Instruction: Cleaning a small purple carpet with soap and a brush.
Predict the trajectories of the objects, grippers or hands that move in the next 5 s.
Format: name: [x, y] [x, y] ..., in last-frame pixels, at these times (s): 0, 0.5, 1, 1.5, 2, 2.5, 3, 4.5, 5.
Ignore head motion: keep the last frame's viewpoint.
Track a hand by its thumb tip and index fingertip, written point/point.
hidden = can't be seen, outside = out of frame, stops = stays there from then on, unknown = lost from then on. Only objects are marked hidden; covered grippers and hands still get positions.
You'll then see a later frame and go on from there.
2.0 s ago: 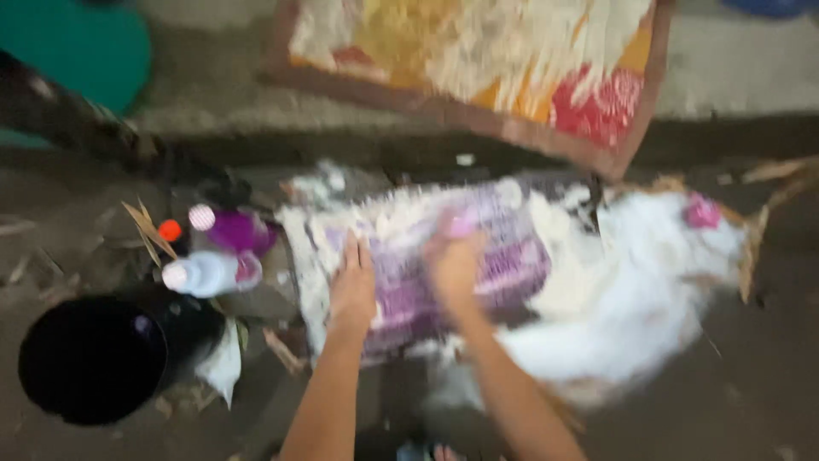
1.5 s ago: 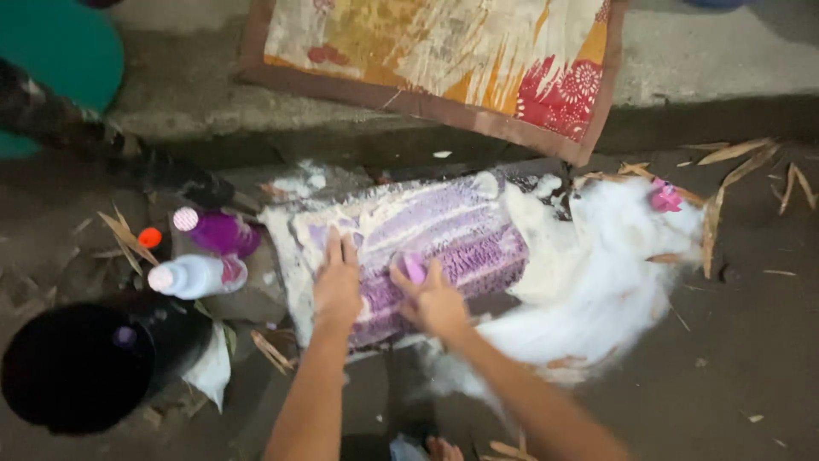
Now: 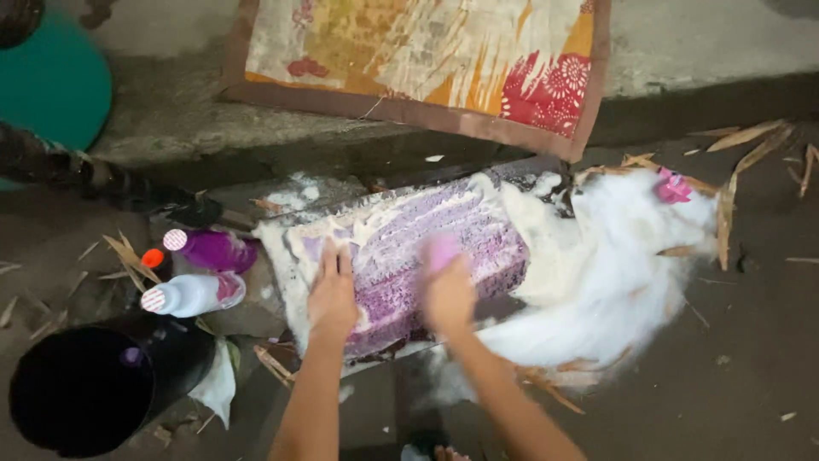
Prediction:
pink-purple scrub brush: [442, 254] [448, 281] [443, 310] [519, 249] [491, 245] [457, 266] [488, 253] [437, 199] [484, 202]
left hand: [345, 304]/[340, 244] [384, 316]/[383, 258] [396, 313]/[404, 270] [395, 314]/[400, 270] [420, 297]/[419, 258] [401, 294]/[400, 291] [435, 269]/[433, 219] [435, 273]/[412, 231] [439, 274]/[415, 230]
right hand: [425, 277]/[426, 250] [436, 298]/[444, 264] [492, 279]/[503, 261] [492, 265]/[511, 243] [468, 264]/[481, 234] [447, 289]/[445, 257] [467, 273]/[464, 244] [443, 218]/[445, 206] [466, 227]/[469, 200]

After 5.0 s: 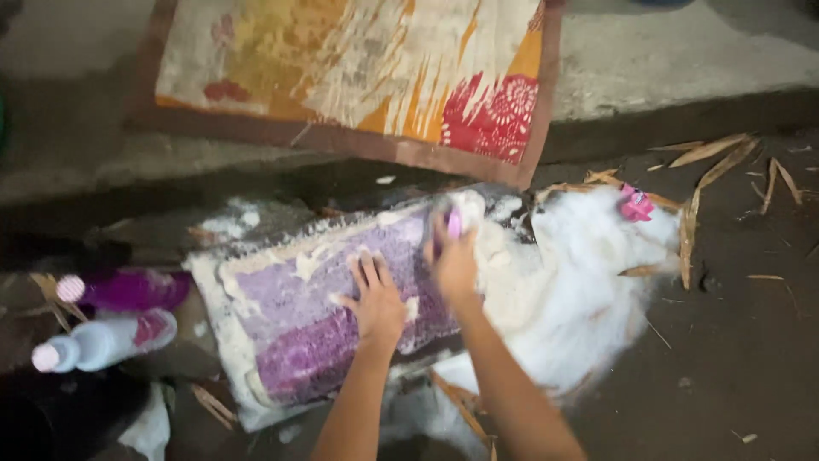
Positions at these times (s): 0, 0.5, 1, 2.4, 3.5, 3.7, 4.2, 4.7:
pink-purple scrub brush: [449, 224] [455, 273] [469, 269] [426, 320] [387, 315] [450, 287] [477, 294] [393, 304]
left hand: [406, 302]/[378, 256] [408, 305]/[384, 255] [399, 302]/[398, 252] [399, 312]/[379, 256] [311, 343]/[314, 302] [317, 346]/[310, 304] stops
right hand: [431, 251]/[434, 222] [439, 295]/[437, 259] [448, 283]/[450, 258] [422, 323]/[454, 291] [419, 323]/[438, 319] [430, 326]/[443, 330] [432, 306]/[452, 287] [386, 321]/[392, 291]

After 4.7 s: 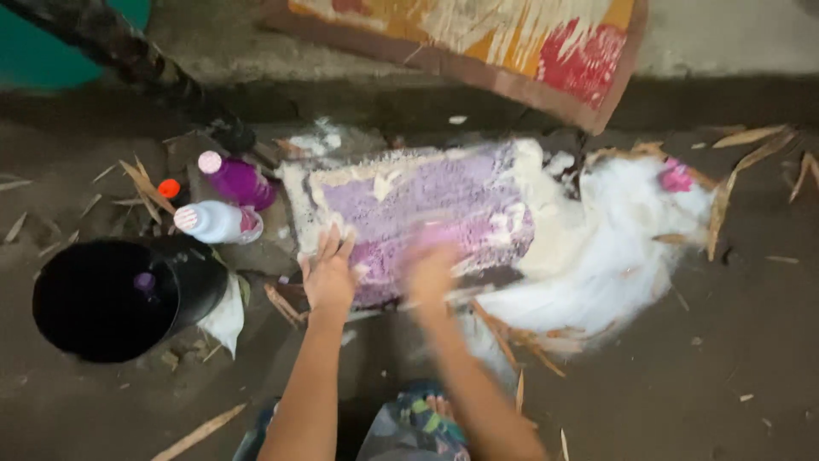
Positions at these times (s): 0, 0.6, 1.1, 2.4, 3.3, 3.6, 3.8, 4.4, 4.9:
pink-purple scrub brush: [434, 239] [477, 217] [464, 191] [379, 219] [380, 238] [338, 168] [370, 238] [335, 183] [341, 171]
left hand: [359, 274]/[354, 234] [355, 272]/[350, 233] [353, 276]/[347, 236] [352, 271]/[354, 249] [355, 281]/[338, 242] [355, 275]/[329, 237] [357, 277]/[334, 238] stops
right hand: [425, 254]/[433, 228] [437, 248]/[442, 239] [445, 196]/[457, 182] [361, 237]/[350, 204] [371, 260]/[355, 231] [330, 201]/[324, 164] [351, 248]/[340, 214] [329, 217]/[313, 185] [337, 209]/[325, 176]

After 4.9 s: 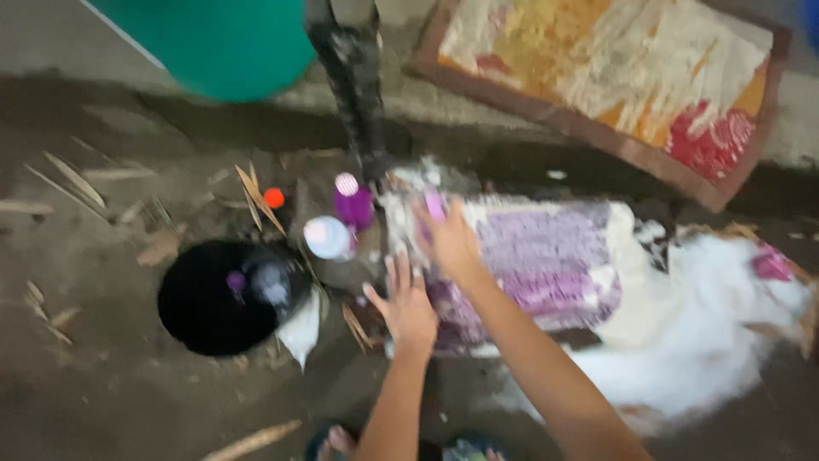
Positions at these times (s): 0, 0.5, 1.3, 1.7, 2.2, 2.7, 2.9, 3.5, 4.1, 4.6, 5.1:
pink-purple scrub brush: [433, 206] [463, 189] [504, 198] [519, 202] [538, 216] [476, 221] [573, 245] [554, 246] [423, 255] [425, 230] [470, 235]
left hand: [428, 308]/[416, 271] [436, 306]/[421, 286] [439, 290]/[437, 260] [432, 288]/[435, 264] [422, 293]/[432, 265] [418, 295]/[425, 246] [402, 287]/[421, 257] [421, 308]/[423, 260] [427, 311]/[401, 268] [408, 314]/[398, 252] [413, 307]/[415, 269]
right hand: [421, 242]/[417, 209] [451, 236]/[448, 203] [482, 231]/[490, 199] [498, 229]/[506, 204] [525, 219]/[529, 213] [476, 239]/[475, 220] [510, 245]/[509, 232] [522, 277]/[527, 254] [448, 235]/[470, 228] [416, 263]/[409, 236] [448, 265]/[453, 234]

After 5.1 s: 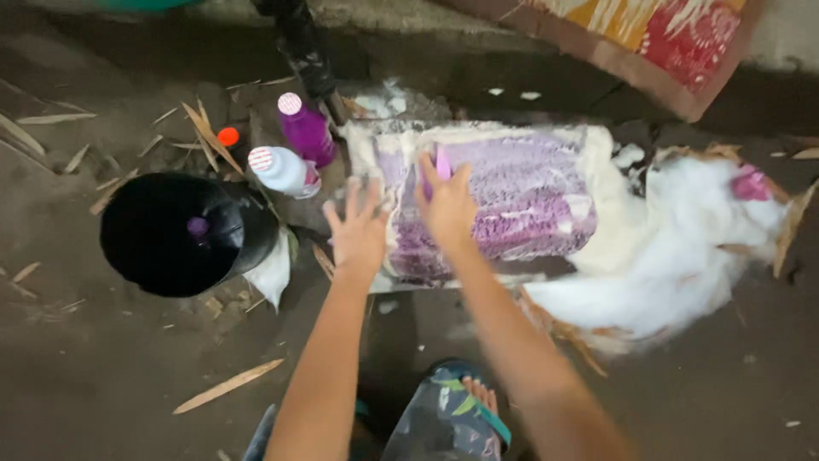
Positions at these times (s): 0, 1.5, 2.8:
pink-purple scrub brush: [440, 166] [543, 223] [527, 151]
left hand: [387, 246]/[387, 208] [380, 251]/[376, 224] [387, 240]/[378, 227]
right hand: [420, 201]/[422, 167] [514, 231]/[535, 215] [493, 164]/[493, 172]

